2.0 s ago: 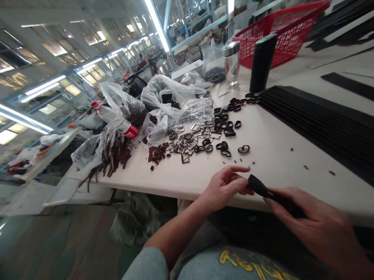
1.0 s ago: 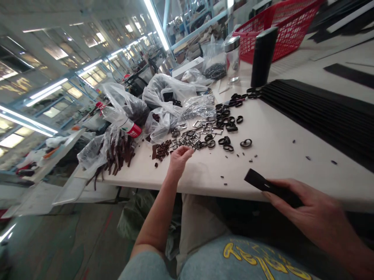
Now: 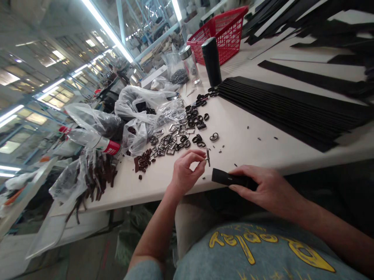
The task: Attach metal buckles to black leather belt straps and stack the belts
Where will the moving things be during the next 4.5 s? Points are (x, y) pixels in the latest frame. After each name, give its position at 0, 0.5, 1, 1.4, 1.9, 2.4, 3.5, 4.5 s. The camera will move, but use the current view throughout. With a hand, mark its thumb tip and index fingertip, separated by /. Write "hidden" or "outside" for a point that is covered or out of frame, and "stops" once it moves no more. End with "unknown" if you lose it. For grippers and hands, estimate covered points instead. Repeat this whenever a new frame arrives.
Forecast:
black leather belt strap: (234, 180) (235, 175) (237, 172) (237, 179) (230, 171) (226, 170) (228, 172) (243, 172)
metal buckle: (208, 158) (215, 160) (231, 169) (229, 171) (229, 174) (230, 173) (232, 176) (233, 171)
left hand: (204, 161)/(204, 165) (210, 163)/(210, 168) (224, 171)/(221, 176) (222, 170)/(219, 177) (231, 175)/(219, 160) (224, 175)/(222, 169) (229, 175)/(224, 172) (230, 178)/(233, 178)
right hand: (233, 183)/(229, 177) (235, 178)/(231, 172) (233, 175)/(231, 169) (240, 184)/(237, 187) (233, 177)/(236, 187) (231, 175)/(231, 183) (232, 179)/(233, 189) (236, 175)/(241, 184)

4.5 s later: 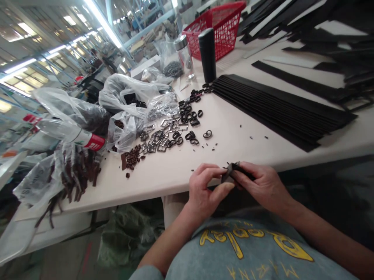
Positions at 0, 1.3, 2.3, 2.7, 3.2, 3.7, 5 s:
black leather belt strap: (237, 171) (248, 193) (232, 128) (232, 125) (232, 122) (226, 124) (219, 129)
metal buckle: (230, 170) hidden (243, 153) (241, 153) (245, 149) (242, 149) hidden
black keeper loop: (207, 135) (207, 135) (207, 135) (207, 135) (209, 134) (225, 144) (231, 145)
left hand: (225, 177)/(227, 177) (247, 198)/(251, 195) (249, 163)/(244, 163) (250, 164)/(245, 161) (209, 138)/(210, 139) (226, 143)/(223, 146) (230, 148)/(231, 147)
right hand: (230, 174)/(233, 182) (254, 179)/(245, 190) (246, 151)/(232, 154) (238, 146)/(231, 148) (241, 139)/(236, 145) (234, 143)/(231, 150) (228, 151)/(231, 160)

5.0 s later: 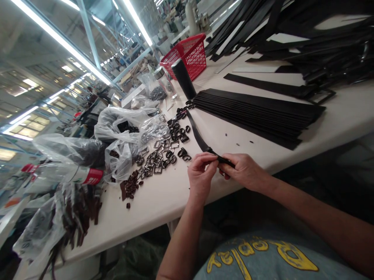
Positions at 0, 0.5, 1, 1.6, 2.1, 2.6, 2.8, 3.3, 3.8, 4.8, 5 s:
black leather belt strap: (203, 144) (206, 146) (210, 144) (204, 149) (192, 148) (190, 152) (190, 153) (198, 160) (202, 148) (198, 150) (213, 131)
black keeper loop: (217, 158) (222, 162) (228, 159) hidden hidden hidden hidden hidden hidden hidden hidden
left hand: (217, 161)/(217, 160) (222, 168)/(222, 160) (222, 165)/(229, 158) (200, 147)/(214, 145) (223, 157)/(217, 149) (209, 154)/(219, 147) (208, 153)/(220, 151) (218, 157)/(221, 154) (213, 157)/(218, 147) (222, 162)/(218, 151) (206, 163)/(202, 154)
right hand: (217, 164)/(222, 172) (222, 167)/(221, 169) (220, 164)/(224, 166) (220, 164)/(223, 167) (219, 165)/(216, 163) (220, 163)/(218, 166) (219, 163)/(217, 165) (220, 164)/(215, 165) (220, 161)/(222, 165) (228, 163)/(226, 165) (246, 144)/(244, 146)

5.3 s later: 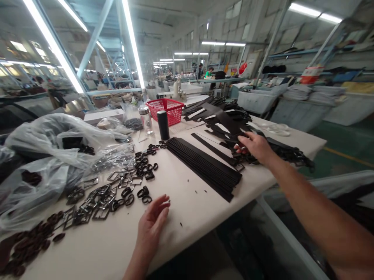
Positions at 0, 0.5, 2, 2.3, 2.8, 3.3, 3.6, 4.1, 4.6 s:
black leather belt strap: (231, 131) (214, 141) (225, 135) (224, 135) (220, 133) (220, 144) (212, 141) stops
left hand: (166, 208)/(165, 197) (172, 209)/(174, 201) (172, 211)/(173, 205) (172, 211)/(173, 205) (172, 211)/(174, 205) stops
right hand: (239, 138)/(236, 140) (210, 148)/(213, 147) (221, 145)/(224, 142) (227, 142)/(229, 139) (224, 138)/(225, 135) (228, 148)/(228, 150) (203, 152)/(207, 153) (198, 151)/(203, 152) (194, 152)/(200, 153)

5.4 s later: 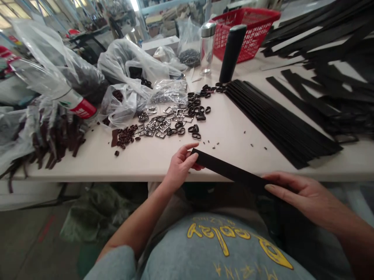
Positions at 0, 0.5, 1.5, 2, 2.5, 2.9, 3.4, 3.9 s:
black leather belt strap: (237, 173) (214, 177) (215, 179) (230, 162) (235, 159) (227, 155) (226, 157) (221, 161)
black keeper loop: (171, 131) (171, 131) (171, 131) (171, 131) (174, 127) (199, 134) (217, 149) (215, 155)
left hand: (199, 153)/(198, 145) (202, 172)/(200, 166) (215, 178)/(216, 178) (203, 162)/(198, 164) (174, 131)/(176, 131) (198, 136)/(195, 133) (212, 149)/(213, 145) (212, 155)/(208, 151)
right hand: (266, 186)/(259, 182) (211, 182)/(211, 170) unknown

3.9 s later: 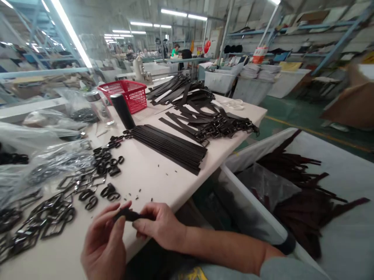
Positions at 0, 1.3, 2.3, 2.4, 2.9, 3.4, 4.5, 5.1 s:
black leather belt strap: (134, 216) (133, 229) (134, 217) (137, 218) (136, 215) (137, 219) (127, 222) (128, 223)
metal buckle: hidden hidden hidden (40, 215) (100, 218) (131, 225) (136, 224) (137, 226)
left hand: (126, 215)/(120, 214) (110, 237)/(117, 222) unknown
right hand: (128, 225)/(139, 225) (134, 233)/(133, 222) (136, 221)/(137, 217) (136, 222)/(141, 218) (135, 219)/(138, 221) (137, 225)/(139, 230) (137, 230)/(142, 238) (137, 229)/(146, 237)

